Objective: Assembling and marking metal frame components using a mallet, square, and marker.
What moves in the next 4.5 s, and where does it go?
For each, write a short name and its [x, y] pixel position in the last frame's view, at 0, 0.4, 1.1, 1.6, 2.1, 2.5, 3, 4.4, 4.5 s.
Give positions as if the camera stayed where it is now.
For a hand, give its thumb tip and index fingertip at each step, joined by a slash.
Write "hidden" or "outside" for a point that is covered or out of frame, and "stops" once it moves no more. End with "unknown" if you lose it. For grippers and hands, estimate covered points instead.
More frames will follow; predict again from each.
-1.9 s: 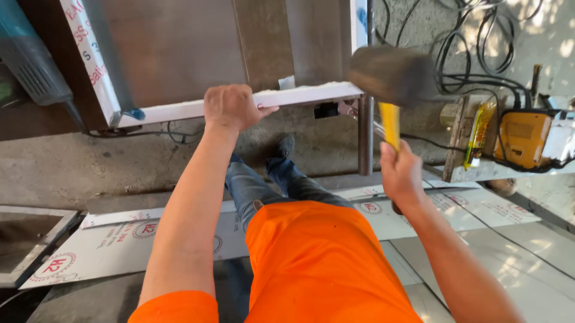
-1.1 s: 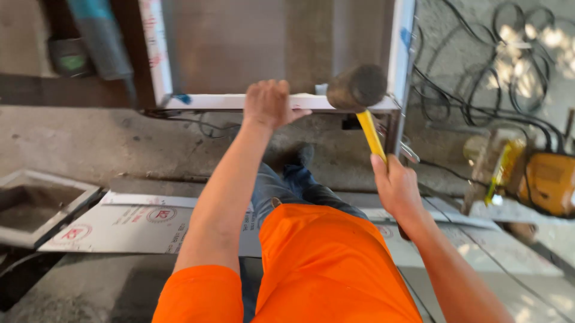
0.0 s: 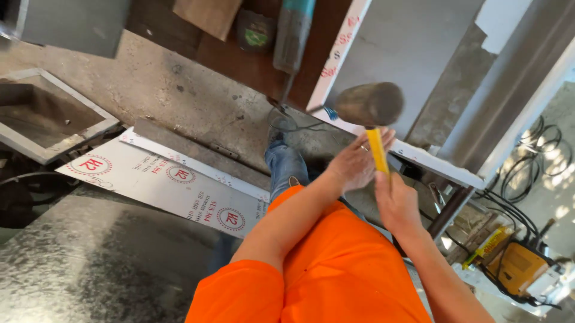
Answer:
rubber mallet with yellow and black handle: [376, 145] [403, 131] [441, 76] [434, 79] stops
rusty steel I-beam block: hidden hidden hidden outside outside outside [308, 185] [334, 154] [334, 153]
bent flat steel bar with purple handle: hidden hidden outside outside outside outside outside [417, 99] [420, 123]
left hand: [379, 166]/[391, 137] [374, 177]/[384, 156] [309, 42]/[298, 36] outside outside outside [312, 197]/[280, 177] [338, 168]/[312, 151] [339, 167]/[311, 150]
right hand: [376, 172]/[380, 184] [402, 159]/[398, 176] [451, 103]/[465, 101] outside outside outside [535, 22]/[535, 19] [467, 135]/[465, 130] [459, 144]/[456, 137]

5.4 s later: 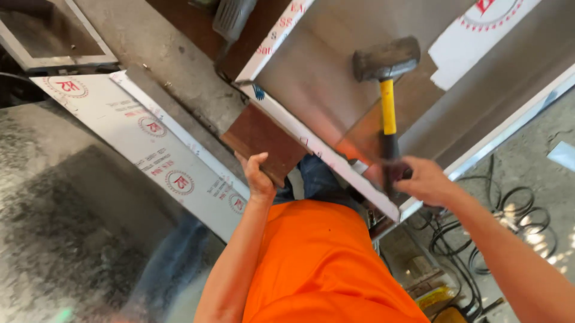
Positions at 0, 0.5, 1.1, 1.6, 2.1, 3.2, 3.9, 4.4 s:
rusty steel I-beam block: [264, 144] [265, 140] [286, 158] [304, 176] [312, 181] [349, 214] [335, 204] [320, 190]
bent flat steel bar with purple handle: [368, 157] [367, 167] [377, 168] [439, 141] [420, 172] [455, 267] [436, 250] [427, 215]
left hand: [263, 154]/[246, 135] [260, 155]/[252, 134] [280, 173]/[263, 147] [301, 190]/[280, 167] [310, 198]/[290, 174] [346, 228]/[326, 204] [333, 219]/[314, 195] [318, 204]/[294, 184]
right hand: [399, 186]/[398, 178] [395, 198]/[395, 186] [398, 190]/[405, 179] [452, 163]/[461, 152] [425, 201]/[428, 193] [482, 297]/[487, 288] [455, 275]/[458, 264] [439, 233]/[445, 224]

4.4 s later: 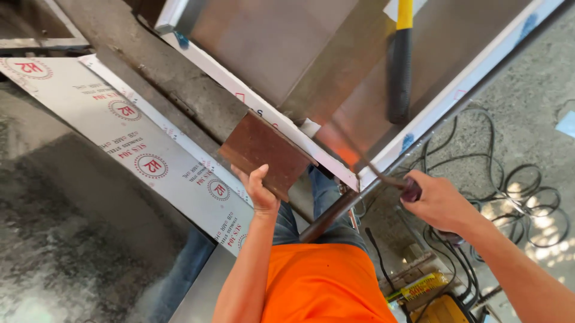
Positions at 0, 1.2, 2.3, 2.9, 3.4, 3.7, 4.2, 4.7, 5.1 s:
rusty steel I-beam block: [267, 155] [220, 115] [200, 92] [105, 85] outside outside outside outside outside
bent flat steel bar with purple handle: [385, 178] [318, 137] [292, 91] [308, 76] [313, 90] [303, 46] outside outside outside
left hand: [260, 169]/[239, 149] [208, 125]/[187, 108] [185, 102]/[161, 89] [87, 92]/[44, 67] outside outside outside outside [212, 47]/[205, 14]
right hand: [403, 200]/[411, 190] [334, 160]/[339, 146] [308, 109]/[316, 98] [313, 108]/[326, 92] [317, 116]/[332, 106] [290, 76]/[310, 65] outside [280, 61]/[293, 58] [289, 150]/[322, 139]

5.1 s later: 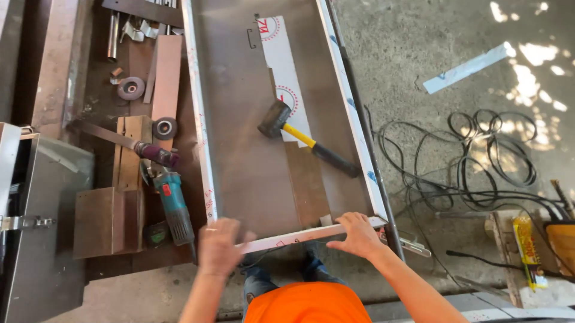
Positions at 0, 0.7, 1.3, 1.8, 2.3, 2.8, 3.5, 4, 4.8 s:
stainless steel tray frame with white film edges: [274, 112] [274, 112] [274, 112] [274, 112] [288, 155] [291, 169] [296, 167] stops
left hand: [251, 235]/[237, 225] [283, 246]/[263, 241] [286, 246]/[269, 240] [287, 245]/[271, 241] [292, 242]/[273, 241] [294, 245]/[276, 240] [299, 244]/[279, 239] [311, 248]/[291, 233] [370, 218]/[367, 217]
right hand: [331, 244]/[339, 220] [331, 236]/[342, 224] [328, 240]/[343, 229] [326, 237]/[343, 232] [327, 237]/[344, 228] [330, 238]/[344, 228] [327, 236]/[345, 230] [336, 231]/[341, 223] [410, 256]/[411, 255]

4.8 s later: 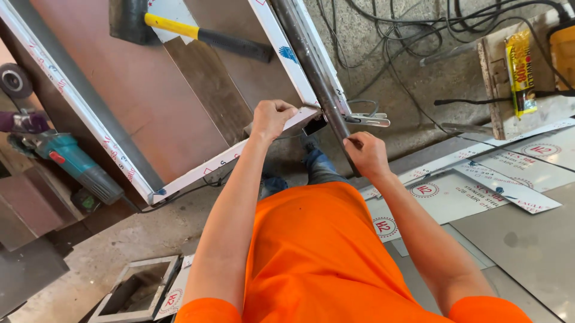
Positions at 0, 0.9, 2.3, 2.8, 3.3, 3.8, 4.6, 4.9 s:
stainless steel tray frame with white film edges: [166, 76] [166, 76] [166, 76] [166, 76] [166, 76] [166, 76] [171, 87] [160, 80]
left hand: [295, 112]/[293, 110] [296, 103]/[296, 106] [299, 105]/[296, 106] [297, 106]/[296, 104] [296, 105]/[299, 108] [294, 102]/[295, 104] [294, 127]/[281, 120] [291, 133]/[277, 126]
right hand: [347, 142]/[349, 139] [337, 115]/[341, 112] [335, 99]/[334, 94] [335, 116]/[334, 113] [333, 119]/[332, 117] [335, 115]/[334, 112] [332, 134]/[333, 131] [334, 142]/[335, 139]

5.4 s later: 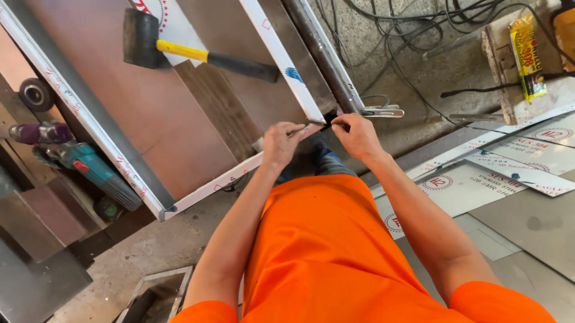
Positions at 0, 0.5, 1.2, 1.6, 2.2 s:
stainless steel tray frame with white film edges: [162, 90] [158, 101] [180, 101] [175, 83] [143, 59]
left hand: [302, 132]/[301, 124] [306, 129]/[306, 122] [240, 150]/[234, 153] [239, 153]/[237, 157] [239, 150]/[232, 158]
right hand: [334, 126]/[334, 123] [322, 148]/[325, 143] [293, 132]/[295, 128] [301, 128]/[302, 125] [293, 126]/[294, 127]

